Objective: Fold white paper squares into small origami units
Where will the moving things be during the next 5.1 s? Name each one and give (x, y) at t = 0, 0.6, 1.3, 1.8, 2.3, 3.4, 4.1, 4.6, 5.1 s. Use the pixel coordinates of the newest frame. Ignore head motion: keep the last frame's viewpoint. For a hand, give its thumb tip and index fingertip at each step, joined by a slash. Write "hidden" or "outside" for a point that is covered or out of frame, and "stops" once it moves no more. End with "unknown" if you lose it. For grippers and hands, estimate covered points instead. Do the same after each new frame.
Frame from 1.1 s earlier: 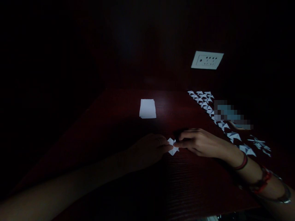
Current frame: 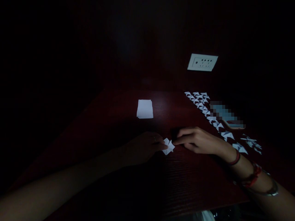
folded white paper: (168, 146) (168, 147) (171, 143) (171, 145) (171, 146) (171, 146) (167, 142) (167, 138) (167, 139)
left hand: (157, 148)/(168, 148) (158, 150)/(168, 149) (155, 149)/(169, 146) (155, 149)/(169, 145) (156, 147)/(166, 144) (161, 151)/(169, 142) (159, 142)/(164, 135) (160, 145)/(165, 140) (161, 148)/(168, 143)
right hand: (184, 143)/(174, 146) (182, 150)/(169, 151) (181, 145)/(171, 145) (179, 146)/(170, 145) (180, 147)/(171, 146) (181, 150)/(171, 141) (176, 148)/(167, 140) (175, 143)/(167, 134) (175, 148)/(169, 142)

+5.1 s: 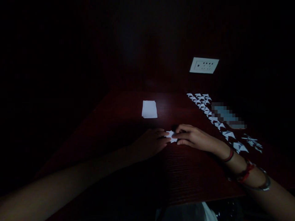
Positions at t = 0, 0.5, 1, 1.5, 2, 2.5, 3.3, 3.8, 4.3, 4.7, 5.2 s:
right hand: (179, 144)/(173, 139) (179, 146)/(174, 141) (177, 141)/(175, 141) (175, 137)/(175, 140) (173, 136)/(173, 138) (179, 136)/(178, 138) (178, 136)/(176, 139) (181, 142)/(172, 142) (184, 141)/(175, 143) (186, 138)/(178, 142) (185, 139)/(175, 144)

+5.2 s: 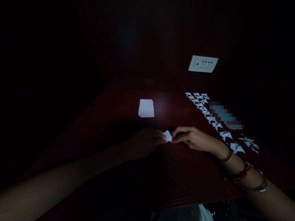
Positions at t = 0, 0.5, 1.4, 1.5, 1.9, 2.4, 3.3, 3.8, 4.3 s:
right hand: (181, 140)/(171, 145) (183, 139)/(171, 143) (178, 146)/(171, 144) (177, 147)/(170, 144) (179, 146)/(173, 145) (176, 136)/(170, 130) (173, 139)/(171, 140) (171, 139)/(170, 140) (169, 138)/(170, 139)

